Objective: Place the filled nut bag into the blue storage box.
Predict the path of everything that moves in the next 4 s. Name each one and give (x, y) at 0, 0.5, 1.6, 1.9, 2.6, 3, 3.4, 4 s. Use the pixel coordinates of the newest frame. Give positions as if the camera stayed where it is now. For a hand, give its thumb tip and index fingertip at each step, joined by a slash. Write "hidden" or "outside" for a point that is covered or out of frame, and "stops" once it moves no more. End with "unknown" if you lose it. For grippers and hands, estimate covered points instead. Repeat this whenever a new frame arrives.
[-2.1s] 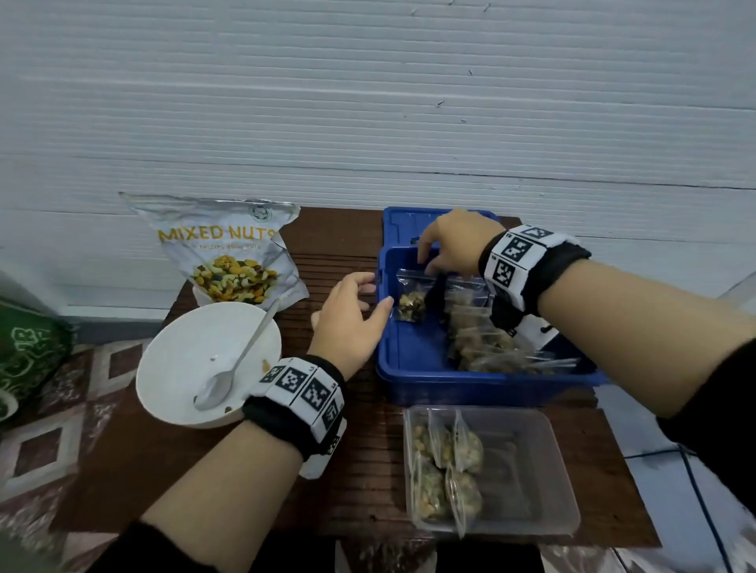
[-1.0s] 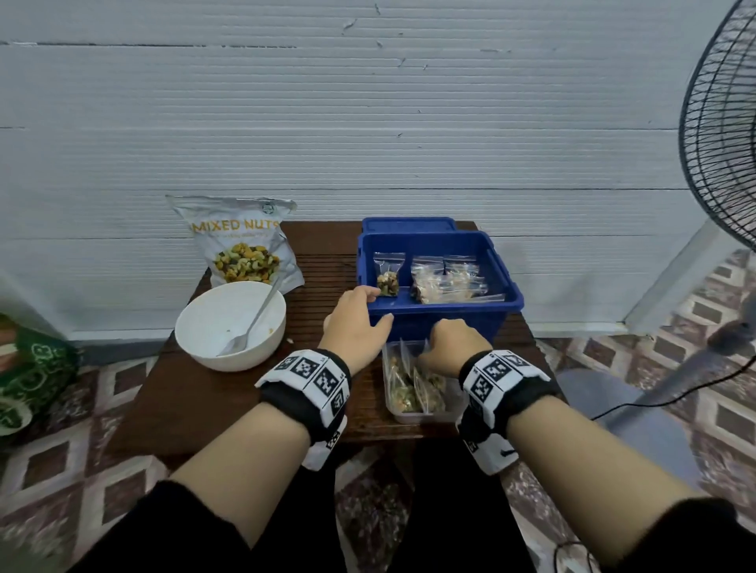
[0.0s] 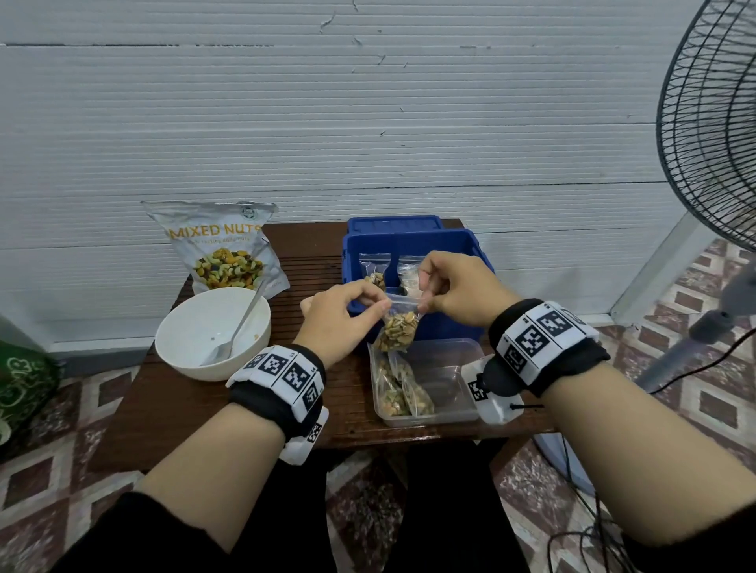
small zip bag of nuts: (399, 324) (399, 327) (376, 270) (371, 284) stops
small zip bag of nuts: (417, 396) (417, 396) (417, 396) (417, 396) (417, 396) (417, 396) (417, 396) (419, 370)
left hand: (390, 301)/(391, 296) (394, 299)/(392, 309) (349, 264)/(338, 256) (353, 265)/(344, 256) (352, 259)/(343, 256) (355, 288)/(339, 273) (362, 313)/(337, 288) (391, 330)/(388, 322)
right hand: (421, 310)/(420, 292) (396, 310)/(402, 311) (376, 258)/(378, 256) (376, 261)/(370, 267) (372, 258)/(374, 254) (375, 281)/(395, 287) (389, 372)/(426, 367) (413, 351)/(413, 353)

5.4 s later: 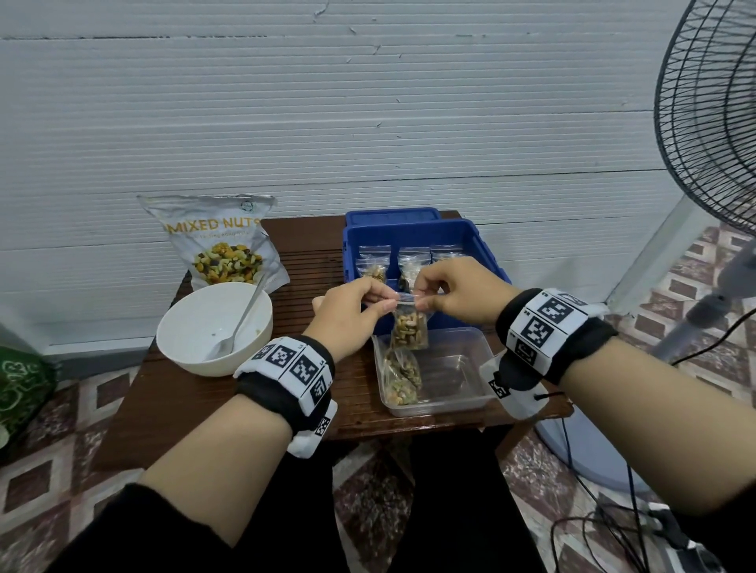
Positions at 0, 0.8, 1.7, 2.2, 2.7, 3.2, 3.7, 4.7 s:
small zip bag of nuts: (409, 325) (385, 274) (372, 285) stops
small zip bag of nuts: (406, 365) (406, 365) (406, 365) (406, 365) (406, 365) (408, 359) (402, 339) (402, 337)
left hand: (396, 301)/(396, 304) (362, 259)/(366, 263) (345, 269)/(340, 269) (347, 270)/(346, 278) (352, 295)/(350, 304) (368, 337)/(366, 344) (387, 326)/(386, 328) (388, 313)/(392, 315)
right hand: (413, 310)/(416, 308) (398, 251)/(402, 254) (371, 259)/(368, 265) (365, 257)/(376, 254) (385, 317)/(417, 322) (417, 355)/(420, 356) (416, 324)/(418, 327) (407, 319)/(406, 323)

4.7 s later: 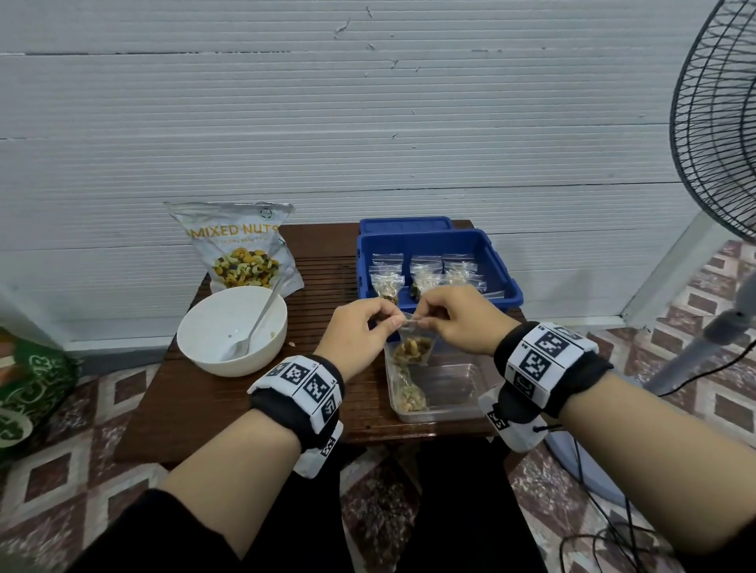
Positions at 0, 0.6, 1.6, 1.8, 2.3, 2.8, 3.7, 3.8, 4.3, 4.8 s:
small zip bag of nuts: (412, 344) (414, 256) (385, 301) (384, 297) stops
small zip bag of nuts: (400, 377) (400, 377) (400, 377) (400, 377) (400, 377) (402, 366) (411, 357) (412, 357) (410, 357) (415, 262)
left hand: (399, 320)/(403, 322) (354, 273)/(354, 268) (361, 271)/(356, 260) (362, 270)/(356, 260) (362, 289)/(359, 288) (391, 357)/(394, 362) (398, 339)/(402, 341) (400, 336)/(402, 339) (398, 334)/(403, 326) (346, 274)/(347, 277)
right hand: (417, 326)/(416, 331) (414, 237)/(413, 238) (387, 276)/(390, 279) (376, 267)/(384, 266) (394, 298)/(399, 297) (413, 357)/(404, 347) (411, 348)/(416, 346) (415, 345)/(421, 346) (412, 339)/(411, 343) (414, 236)/(415, 239)

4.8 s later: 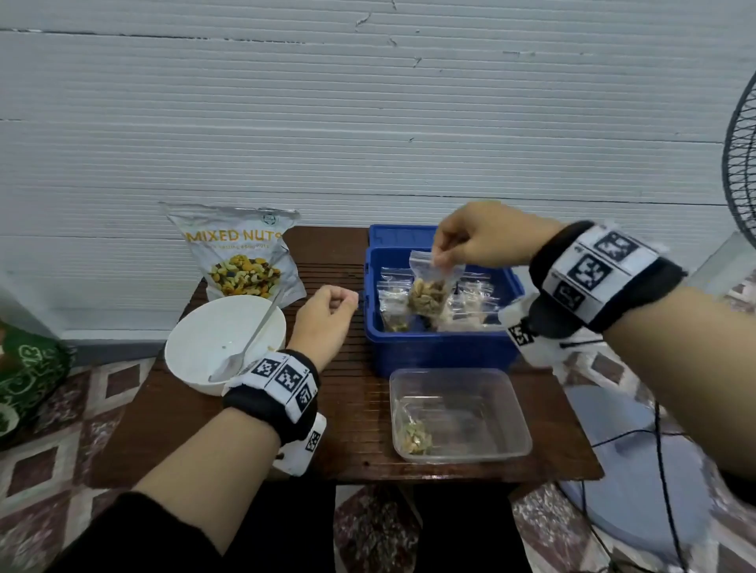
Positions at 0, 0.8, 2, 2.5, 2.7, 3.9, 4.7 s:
small zip bag of nuts: (430, 289) (398, 326) (399, 320) (399, 320) (399, 320) (399, 320) hidden
small zip bag of nuts: (413, 436) (413, 436) (408, 421) (411, 398) (413, 399) (418, 291) (401, 333)
left hand: (352, 295)/(354, 298) (365, 295)/(362, 294) (415, 409)/(411, 410) (407, 391)/(401, 393) (409, 389)/(408, 388) (359, 306)/(360, 313) (366, 299)/(362, 290)
right hand: (432, 263)/(433, 266) (403, 309)/(398, 312) (417, 409)/(415, 407) (427, 386)/(435, 388) (421, 388)/(425, 386) (419, 274)/(422, 275) (401, 318)/(395, 332)

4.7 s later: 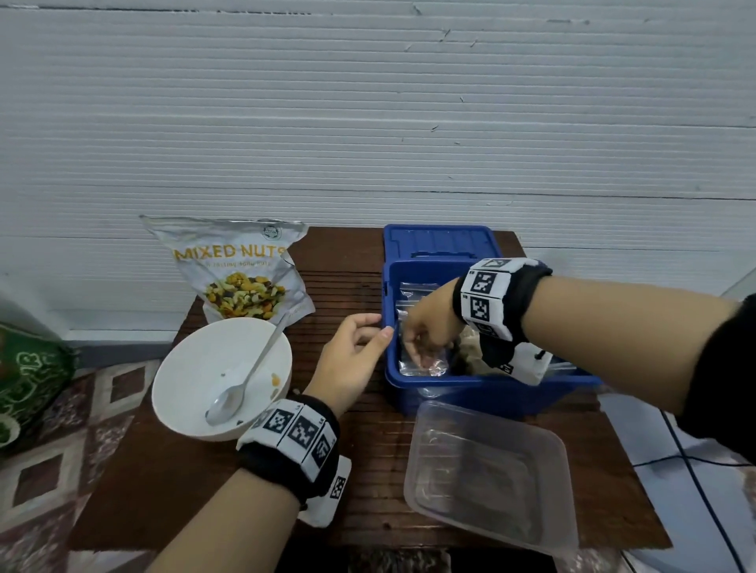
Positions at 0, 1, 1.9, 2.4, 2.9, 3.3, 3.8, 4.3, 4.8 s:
blue lid with handle: (441, 245) (441, 245) (470, 199) (490, 254) (482, 319) (478, 314) (468, 266) stops
blue storage box: (478, 348) (478, 348) (478, 348) (478, 348) (478, 348) (476, 370) (466, 317) stops
left hand: (387, 331)/(382, 320) (395, 200)/(383, 222) (408, 184)/(390, 174) (405, 245)/(388, 221) (400, 314)/(378, 289) (393, 310)/(380, 316) (394, 259)/(378, 258) (390, 266)/(384, 275) (356, 404)/(353, 396)
right hand: (428, 351)/(420, 366) (512, 220)/(509, 220) (535, 203)/(533, 188) (582, 254)/(573, 235) (570, 325)/(566, 299) (565, 322)/(560, 297) (546, 275)/(543, 256) (550, 270)/(561, 272) (538, 466)/(553, 473)

